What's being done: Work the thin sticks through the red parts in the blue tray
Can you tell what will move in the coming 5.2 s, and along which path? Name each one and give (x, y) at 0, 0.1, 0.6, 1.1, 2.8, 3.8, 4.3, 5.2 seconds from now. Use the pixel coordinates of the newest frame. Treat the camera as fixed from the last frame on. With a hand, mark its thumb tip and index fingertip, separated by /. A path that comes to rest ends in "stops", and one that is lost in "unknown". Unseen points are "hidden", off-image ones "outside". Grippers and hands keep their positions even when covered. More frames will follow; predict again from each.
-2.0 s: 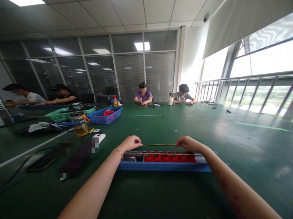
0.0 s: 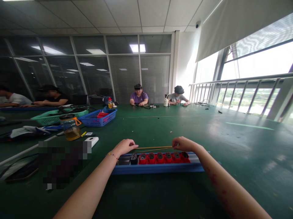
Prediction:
thin yellow stick: (156, 150) (156, 150) (159, 149) (159, 149) (156, 143) (159, 136) (159, 144) (159, 154)
thin yellow stick: (156, 150) (156, 150) (159, 148) (159, 148) (156, 143) (159, 136) (159, 144) (158, 154)
thin yellow stick: (155, 147) (155, 147) (159, 147) (158, 147) (156, 142) (159, 136) (159, 145) (158, 155)
left hand: (131, 142)/(128, 144) (131, 145)/(129, 144) (130, 145)/(129, 145) (129, 146)/(128, 146) (126, 139)/(126, 144) (129, 137)/(130, 140) (131, 140)/(128, 143) (131, 150)/(127, 150)
right hand: (169, 144)/(166, 144) (167, 144)/(164, 143) (181, 144)/(177, 145) (179, 146)/(177, 148) (171, 139)/(168, 134) (175, 123)/(184, 132) (178, 138)/(184, 146) (176, 147)/(181, 150)

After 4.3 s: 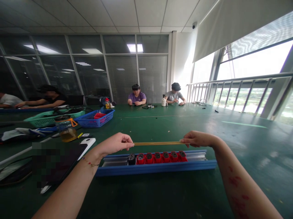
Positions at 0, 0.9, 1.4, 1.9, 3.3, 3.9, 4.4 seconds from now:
thin yellow stick: (157, 144) (156, 153) (156, 153) (154, 154) (155, 140) (153, 147) (153, 148)
thin yellow stick: (157, 144) (156, 154) (156, 154) (154, 154) (152, 154) (152, 154) (154, 149)
thin yellow stick: (157, 144) (156, 154) (156, 154) (154, 155) (152, 156) stops
left hand: (129, 141)/(126, 144) (129, 150)/(125, 150) (127, 152)/(123, 152) (124, 150)/(122, 153) (125, 137)/(126, 138) (124, 146)/(125, 146) (123, 147)/(124, 146)
right hand: (175, 138)/(181, 145) (174, 146)/(179, 149) (174, 148)/(178, 149) (174, 148)/(178, 147) (179, 144)/(173, 136) (179, 150)/(175, 149) (178, 140)/(177, 142)

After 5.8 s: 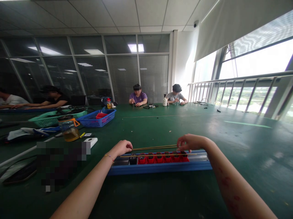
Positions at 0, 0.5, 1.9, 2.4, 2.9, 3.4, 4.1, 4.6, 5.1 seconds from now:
thin yellow stick: (153, 148) (153, 148) (152, 148) (152, 140) (155, 150) (155, 153) (156, 153) (154, 153) (154, 155)
thin yellow stick: (153, 147) (153, 147) (152, 148) (152, 140) (155, 150) (155, 154) (156, 154) (154, 155) (153, 156)
thin yellow stick: (152, 154) (154, 152) (152, 148) (152, 140) (155, 151) (156, 154) (156, 155) (154, 155) (153, 157)
left hand: (126, 146)/(126, 146) (125, 145)/(126, 145) (121, 146)/(125, 146) (125, 139)/(126, 138) (127, 142)/(126, 145) (127, 146)/(126, 150) (127, 147)/(128, 149) (119, 142)/(120, 149) (121, 145)/(120, 151)
right hand: (172, 147)/(171, 145) (176, 146)/(175, 145) (168, 144)/(163, 143) (168, 138)/(166, 138) (172, 143)/(176, 147) (171, 143)/(177, 148) (172, 143)/(176, 148) (172, 143)/(177, 150) (172, 144)/(177, 152)

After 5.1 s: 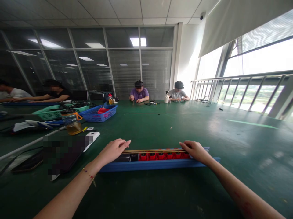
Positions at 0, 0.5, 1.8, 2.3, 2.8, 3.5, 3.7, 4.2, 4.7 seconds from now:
thin yellow stick: (155, 151) (154, 151) (159, 147) (166, 144) (156, 146) stops
thin yellow stick: (155, 151) (154, 152) (154, 152) (154, 152) (154, 152) (154, 152) (154, 152) (155, 151) (163, 143)
left hand: (123, 139)/(122, 145) (126, 142)/(125, 144) (128, 143)/(126, 143) stops
right hand: (174, 140)/(179, 147) (174, 140)/(180, 148) (183, 135)/(188, 142) (190, 131)/(194, 138) (174, 141)/(175, 142) (172, 136)/(175, 138) (179, 145)/(177, 143) (185, 147)/(183, 145) (190, 137)/(189, 138)

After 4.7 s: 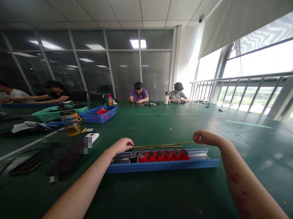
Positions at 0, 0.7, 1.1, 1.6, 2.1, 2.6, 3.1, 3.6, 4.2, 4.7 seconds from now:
thin yellow stick: (156, 147) (155, 147) (155, 147) (156, 133) (158, 138) (157, 150) (157, 152) (156, 152) (156, 151) (154, 140)
thin yellow stick: (156, 145) (155, 146) (155, 147) (156, 133) (158, 138) (157, 150) (156, 153) (156, 153) stops
thin yellow stick: (163, 145) (155, 145) (155, 147) (156, 134) (158, 139) (157, 151) (156, 154) (156, 154) (154, 154) (154, 154)
left hand: (127, 143)/(127, 143) (127, 144)/(127, 145) (125, 144)/(127, 145) (126, 132)/(128, 132) (127, 133)/(127, 136) (126, 147)/(124, 149) (125, 151)/(124, 150) (124, 149)/(122, 151) (125, 147)/(122, 149) (124, 129)/(124, 129)
right hand: (190, 139)/(189, 139) (175, 142)/(170, 140) (177, 143)/(171, 142) (174, 131)/(171, 132) (179, 134)/(180, 138) (179, 146)/(180, 146) (177, 148)/(178, 147) (177, 148)/(177, 147) (178, 149)/(179, 147) (179, 147)/(178, 144)

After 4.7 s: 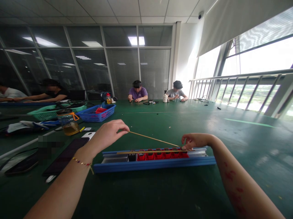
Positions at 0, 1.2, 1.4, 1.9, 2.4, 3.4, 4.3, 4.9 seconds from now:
thin yellow stick: (152, 138) (155, 145) stops
thin yellow stick: (152, 151) (152, 150) (152, 147) (158, 132) (155, 141) (154, 144) stops
thin yellow stick: (152, 152) (152, 152) (152, 152) (152, 152) (152, 152) (152, 153) (161, 131) (153, 141)
left hand: (122, 127)/(122, 128) (125, 143)/(124, 143) (125, 143)/(125, 143) (124, 143)/(125, 143) (125, 143)/(127, 139) (125, 143)/(126, 143) (124, 143)/(126, 143) (124, 143)/(123, 141)
right hand: (178, 145)/(177, 142) (177, 143)/(182, 147) (175, 133)/(180, 138) (178, 119)/(185, 126) (168, 130)/(174, 135) (179, 148)/(177, 144) (181, 128)/(180, 129) (168, 134)/(166, 135)

